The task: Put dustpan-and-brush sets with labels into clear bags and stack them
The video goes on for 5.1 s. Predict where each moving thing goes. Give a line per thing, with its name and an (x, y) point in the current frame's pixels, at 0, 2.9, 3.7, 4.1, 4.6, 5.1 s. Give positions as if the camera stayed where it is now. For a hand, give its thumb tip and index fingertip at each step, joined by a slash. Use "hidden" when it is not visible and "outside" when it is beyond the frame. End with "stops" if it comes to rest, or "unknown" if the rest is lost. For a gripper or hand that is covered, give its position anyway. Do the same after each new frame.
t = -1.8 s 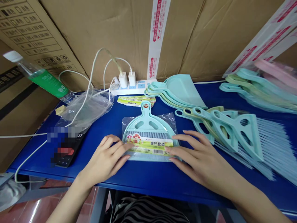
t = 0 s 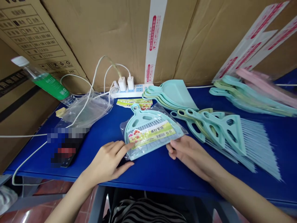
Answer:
bagged mint dustpan-and-brush set: (149, 131) (274, 136) (248, 130) (247, 129) (265, 138) (265, 138)
mint hand brush: (234, 133) (264, 133) (236, 136) (225, 135) (211, 133) (222, 129)
pile of mint and yellow-green brushes: (219, 134) (237, 138) (214, 140) (205, 140) (200, 138) (203, 140)
left hand: (132, 158)/(134, 145) (204, 138)/(235, 117) (196, 150)/(211, 128) (189, 149)/(202, 128) (177, 124)/(189, 125) (183, 116)/(190, 111)
right hand: (168, 140)/(161, 136) outside (287, 150)/(260, 127) (275, 140)/(252, 118) (219, 125)/(204, 112) (188, 139)/(180, 109)

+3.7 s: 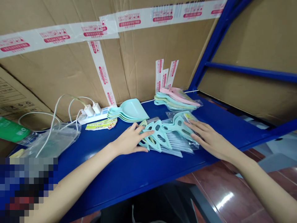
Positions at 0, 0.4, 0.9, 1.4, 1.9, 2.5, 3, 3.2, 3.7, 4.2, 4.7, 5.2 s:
bagged mint dustpan-and-brush set: (186, 126) (183, 125) (192, 128) stops
mint hand brush: (160, 133) (153, 135) (149, 136) (145, 132) (161, 108) (157, 109) (149, 115) (144, 118) (126, 135) (117, 139) (86, 170) (82, 174)
mint dustpan: (133, 108) (133, 108) (133, 108) (133, 108) (134, 107) (132, 112) (122, 118) (104, 135) (94, 163) (102, 166) (101, 167) (102, 170)
pile of mint and yellow-green brushes: (155, 140) (149, 142) stops
left hand: (148, 152)/(153, 132) (143, 153)/(147, 134) (131, 135)/(140, 133) (127, 129)/(132, 124) (136, 110)/(136, 109) (134, 120)/(132, 122) (123, 135)/(122, 136) (100, 160)/(103, 161) (81, 194)/(89, 195) (95, 196)/(102, 194) (70, 184)/(77, 179) (69, 185)/(77, 178)
right hand: (189, 134)/(179, 123) (181, 130)/(172, 119) (156, 128)/(149, 121) (137, 145)/(129, 124) (155, 110)/(150, 95) (151, 112)/(145, 100) (147, 119)/(139, 107) (148, 128)/(134, 116) (141, 143)/(119, 141) (132, 145)/(111, 145) (104, 184)/(84, 172) (96, 207)/(90, 174)

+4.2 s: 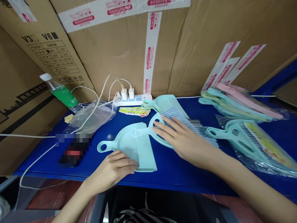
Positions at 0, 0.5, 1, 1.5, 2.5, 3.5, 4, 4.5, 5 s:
mint hand brush: (162, 127) (133, 146) (129, 149) (131, 150) (140, 152) (148, 160) stops
mint dustpan: (135, 147) (133, 148) (132, 150) (135, 153) (143, 156) (151, 165) stops
left hand: (135, 171)/(138, 172) (113, 153)/(118, 150) (111, 153)/(116, 150) (115, 156)/(118, 152) (119, 149)/(124, 150) (129, 149)/(137, 148) (130, 149)/(137, 147) stops
right hand: (172, 137)/(148, 131) (135, 163)/(119, 146) (130, 180)/(124, 150) (165, 135)/(156, 127) (150, 177)/(136, 157) (139, 174)/(126, 153) stops

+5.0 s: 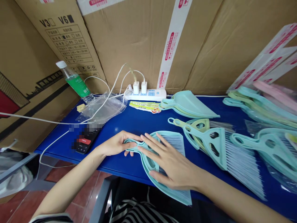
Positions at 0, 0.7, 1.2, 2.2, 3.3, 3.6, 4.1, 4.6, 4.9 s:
mint hand brush: (159, 158) (151, 147) (150, 147) (150, 147) stops
mint dustpan: (162, 164) (154, 151) (153, 151) (153, 151) (154, 151) stops
yellow-green paper label: (145, 107) (145, 107) (145, 107) (144, 108) (166, 153) (166, 152) (166, 152) (168, 153) (168, 154)
left hand: (143, 146)/(148, 142) (131, 136)/(137, 134) (130, 136)/(138, 134) (130, 136)/(138, 135) (132, 136)/(139, 134) (132, 135)/(139, 132) (133, 134)/(139, 133) stops
right hand: (148, 171)/(135, 148) (153, 159)/(145, 138) (165, 111)/(159, 114) (156, 108)/(153, 109) (162, 162)/(156, 130) (166, 160)/(160, 128) (164, 163)/(160, 129) (165, 163)/(159, 129) (164, 165)/(157, 133)

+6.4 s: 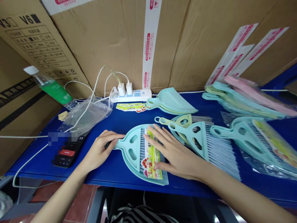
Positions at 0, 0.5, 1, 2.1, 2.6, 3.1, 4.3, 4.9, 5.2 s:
mint hand brush: (140, 151) (140, 150) (138, 144) (145, 138) (151, 130) (159, 122) (152, 134) (144, 139) (146, 136)
mint dustpan: (143, 154) (143, 153) (142, 147) (149, 141) (155, 134) (163, 127) (155, 138) (148, 143) (150, 140)
yellow-green paper label: (153, 155) (152, 154) (151, 147) (160, 141) (166, 135) (174, 127) (166, 137) (157, 143) (159, 140)
clear plastic bag: (89, 115) (89, 115) (89, 115) (90, 114) (92, 116) (116, 132) (115, 127) (118, 136) (125, 135)
left hand: (119, 139)/(126, 138) (117, 130)/(120, 123) (123, 148)/(127, 131) (103, 124)/(106, 121) (100, 123)/(102, 122) (116, 147)/(119, 153) (113, 131)/(113, 136) (123, 137)/(126, 139) (110, 129)/(109, 119)
right hand: (150, 166)/(141, 137) (155, 146)/(148, 125) (158, 141)/(155, 118) (160, 134)/(155, 118) (167, 128)/(162, 113) (175, 120)/(174, 105) (165, 130)/(163, 122) (159, 136)/(154, 124) (161, 134)/(157, 123)

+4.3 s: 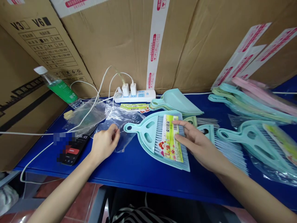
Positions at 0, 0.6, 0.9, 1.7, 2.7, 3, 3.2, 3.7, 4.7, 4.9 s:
mint hand brush: (156, 134) (148, 139) (151, 136) (146, 138) (145, 141) (142, 139) (139, 140) (140, 140) (141, 139) (137, 138)
mint dustpan: (160, 139) (152, 144) (154, 141) (150, 143) (148, 144) (145, 143) (142, 144) (144, 144) (145, 144) (141, 143)
yellow-green paper label: (171, 139) (162, 144) (164, 141) (159, 143) (155, 145) (150, 145) (148, 146) (148, 146) (151, 145) (147, 144)
clear plastic bag: (118, 127) (122, 135) (128, 135) (130, 141) (130, 142) (131, 142) (131, 142) (133, 142) stops
left hand: (117, 131)/(117, 136) (127, 137)/(130, 139) (113, 129)/(113, 119) (112, 130)/(116, 127) (115, 133)/(117, 128) (111, 132)/(115, 127) (109, 132)/(112, 129) (110, 132)/(115, 132) (110, 132)/(116, 132) (107, 129)/(112, 129)
right hand: (171, 132)/(167, 123) (164, 137)/(158, 125) (166, 135)/(161, 124) (163, 137)/(158, 127) (159, 141)/(152, 127) (160, 142)/(152, 130) (160, 143)/(152, 131) (156, 145)/(149, 136) (157, 143)/(153, 129) (158, 145)/(154, 129)

